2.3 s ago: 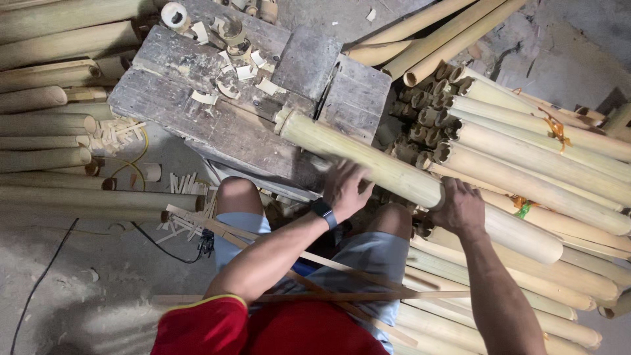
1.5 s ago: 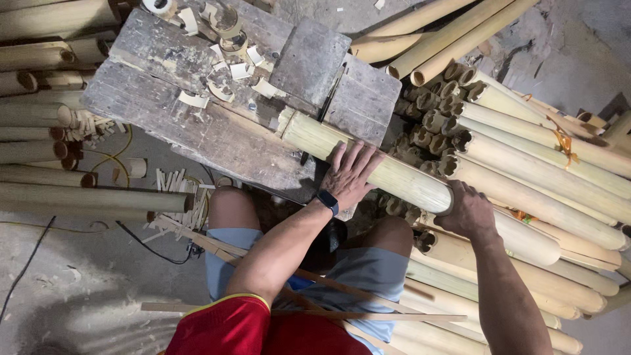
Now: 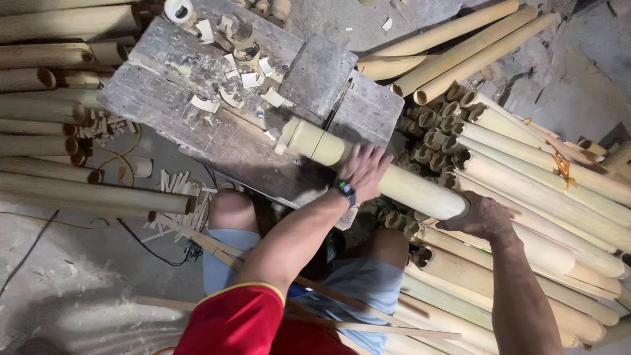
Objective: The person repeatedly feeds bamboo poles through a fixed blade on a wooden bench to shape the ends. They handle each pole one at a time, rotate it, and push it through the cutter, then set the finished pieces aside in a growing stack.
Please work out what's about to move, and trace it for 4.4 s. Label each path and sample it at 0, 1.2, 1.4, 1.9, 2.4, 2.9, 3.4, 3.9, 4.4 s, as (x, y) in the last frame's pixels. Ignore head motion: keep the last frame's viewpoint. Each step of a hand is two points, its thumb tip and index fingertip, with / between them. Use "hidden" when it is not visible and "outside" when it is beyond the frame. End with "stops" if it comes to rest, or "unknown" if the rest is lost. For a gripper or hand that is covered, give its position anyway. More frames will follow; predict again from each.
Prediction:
pale green bamboo pole: (424, 195) outside outside hidden hidden hidden hidden hidden hidden
tan bamboo pole: hidden (492, 317) (492, 317) (492, 317) (489, 326) (383, 287) (387, 278) (426, 272) (437, 225)
thin bamboo measuring strip: hidden hidden hidden outside outside (395, 282) (400, 281) hidden hidden
short greenish bamboo offcut: hidden (294, 184) (294, 184) (294, 184) (294, 184) (294, 184) (294, 184) (285, 139) hidden
left hand: (380, 196)/(390, 150) (298, 353)/(312, 315) (274, 353)/(285, 346) (415, 327)/(437, 303) (425, 327)/(431, 300) (283, 260)/(286, 244) (331, 275)/(330, 261) (298, 144)/(289, 92) (375, 227)/(387, 196)
right hand: (441, 229)/(458, 196) outside outside outside outside (428, 308)/(430, 294) (423, 305)/(447, 283) (444, 308)/(465, 284) (445, 252)/(458, 223)

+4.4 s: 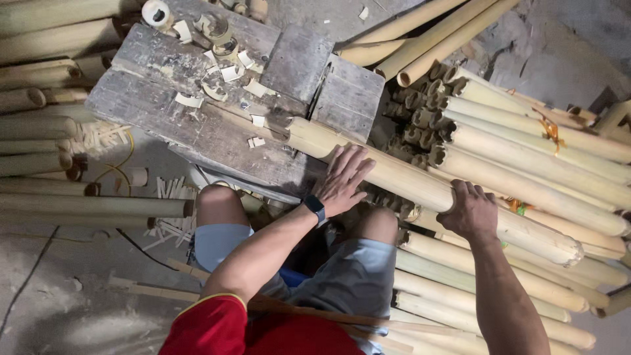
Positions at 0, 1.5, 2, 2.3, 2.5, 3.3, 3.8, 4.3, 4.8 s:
tan bamboo pole: (434, 193) (437, 173) (439, 163) (438, 168) (439, 168) (432, 207) (395, 227) (388, 221) (386, 224)
thin bamboo measuring strip: hidden hidden hidden hidden hidden hidden hidden (389, 197) (380, 227)
jagged bamboo end ring: hidden hidden hidden hidden hidden (305, 138) (263, 180) hidden hidden
left hand: (369, 194)/(377, 158) (380, 164)/(392, 124) (369, 142)/(376, 108) (371, 152)/(383, 113) (371, 155)/(381, 117) (374, 192)/(371, 149) (267, 155)/(278, 158) (319, 221)/(290, 162) (313, 206)/(290, 192)
right hand: (444, 216)/(454, 184) (439, 196)/(459, 165) (437, 176)/(456, 146) (440, 180)/(457, 157) (442, 173)/(445, 154) (440, 234)/(455, 203) (417, 265)/(432, 230) (412, 253)/(441, 231) (426, 243)/(425, 226)

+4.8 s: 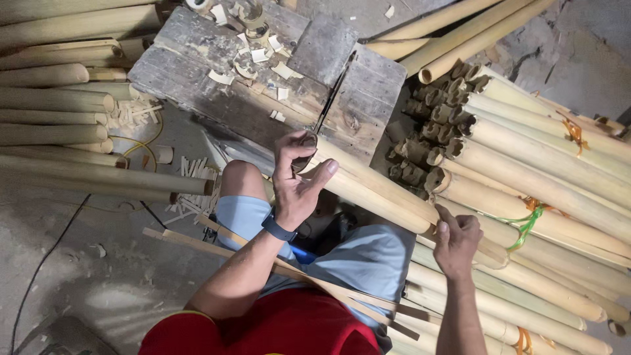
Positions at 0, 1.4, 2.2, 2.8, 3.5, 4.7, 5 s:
tan bamboo pole: (399, 205) (414, 197) (428, 166) (432, 154) (434, 152) (433, 191) (430, 216)
thin bamboo measuring strip: (394, 197) (394, 181) hidden hidden hidden hidden hidden
left hand: (333, 164)/(312, 150) (367, 143)/(371, 135) (380, 158)/(391, 118) (375, 127)/(392, 104) (379, 132)/(394, 99) (316, 161)/(330, 110) (311, 178)/(326, 140)
right hand: (439, 220)/(439, 206) (433, 237)/(447, 201) (446, 199)/(460, 161) (452, 186)/(471, 151) (452, 183)/(476, 151) (455, 218)/(473, 186) (450, 259)/(470, 226)

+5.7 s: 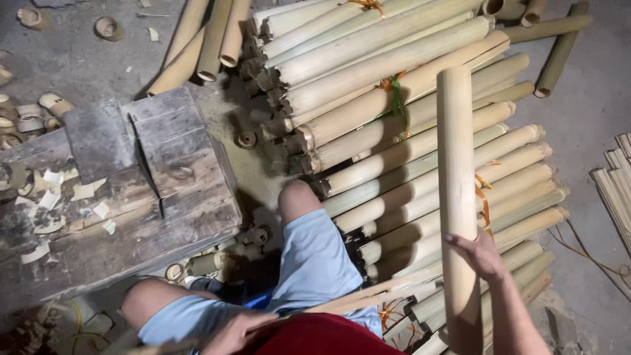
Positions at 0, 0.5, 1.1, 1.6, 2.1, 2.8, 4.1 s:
tan bamboo pole: (458, 207) outside hidden hidden hidden hidden hidden
cream bamboo pole: (386, 65) (386, 65) (386, 65) (379, 76) (400, 112) (267, 196) (301, 115)
thin bamboo measuring strip: hidden (562, 93) (430, 166) (467, 223) (434, 190) (263, 187) (245, 109)
left hand: outside/(279, 318) (297, 317)/(291, 295) (297, 204)/(291, 196) (316, 91)/(298, 96) (346, 182)/(349, 164) (159, 311)/(155, 301) (204, 140)/(188, 115)
right hand: (446, 238)/(452, 230) outside/(569, 3) (454, 221)/(453, 222) (476, 284)/(475, 283) (456, 232)/(457, 225) (292, 175)/(283, 160) (302, 131)/(292, 96)

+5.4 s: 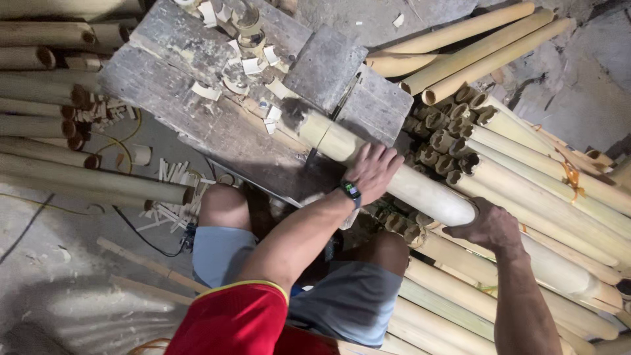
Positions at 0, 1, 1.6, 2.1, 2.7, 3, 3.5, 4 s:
cream bamboo pole: (444, 204) (401, 269) (393, 288) (390, 301) (466, 307) (546, 243) (397, 249) (417, 220)
thin bamboo measuring strip: hidden (392, 239) (412, 262) (378, 292) (431, 295) (416, 267) (392, 222) hidden
left hand: (386, 180)/(397, 154) (295, 180)/(295, 173) (325, 263)/(309, 197) (310, 246)/(291, 232) (323, 264)/(306, 235) (391, 321)/(407, 236) (373, 195)/(360, 182) (372, 215)/(392, 183)
right hand: (446, 232)/(468, 203) (414, 302)/(432, 267) (407, 301)/(439, 285) (407, 313)/(419, 299) (503, 327)/(488, 322) (497, 332)/(516, 290) (412, 289)/(443, 268) (435, 254)/(456, 221)

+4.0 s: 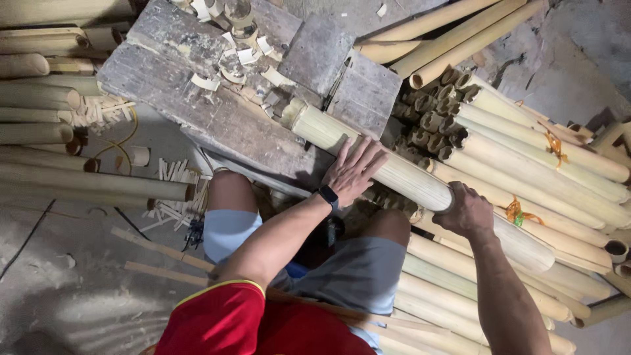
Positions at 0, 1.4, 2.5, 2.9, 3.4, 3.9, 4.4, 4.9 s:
cream bamboo pole: (416, 185) (425, 171) (435, 209) (447, 310) outside hidden hidden hidden
yellowish bamboo pole: hidden hidden hidden hidden (475, 293) (475, 293) (475, 294) (403, 266)
thin bamboo measuring strip: hidden hidden hidden hidden hidden hidden outside (405, 271)
short pale bamboo offcut: hidden hidden (305, 110) (279, 66) hidden hidden hidden hidden
left hand: (374, 183)/(391, 149) (372, 158)/(388, 127) (338, 124)/(292, 107) (278, 70)/(270, 59) (302, 295)/(314, 269) (309, 310)/(315, 302) (408, 289)/(421, 253) (340, 230)/(343, 216)
right hand: (435, 218)/(451, 185) (441, 203)/(465, 174) (446, 235)/(466, 206) (440, 336)/(464, 321) outside unknown

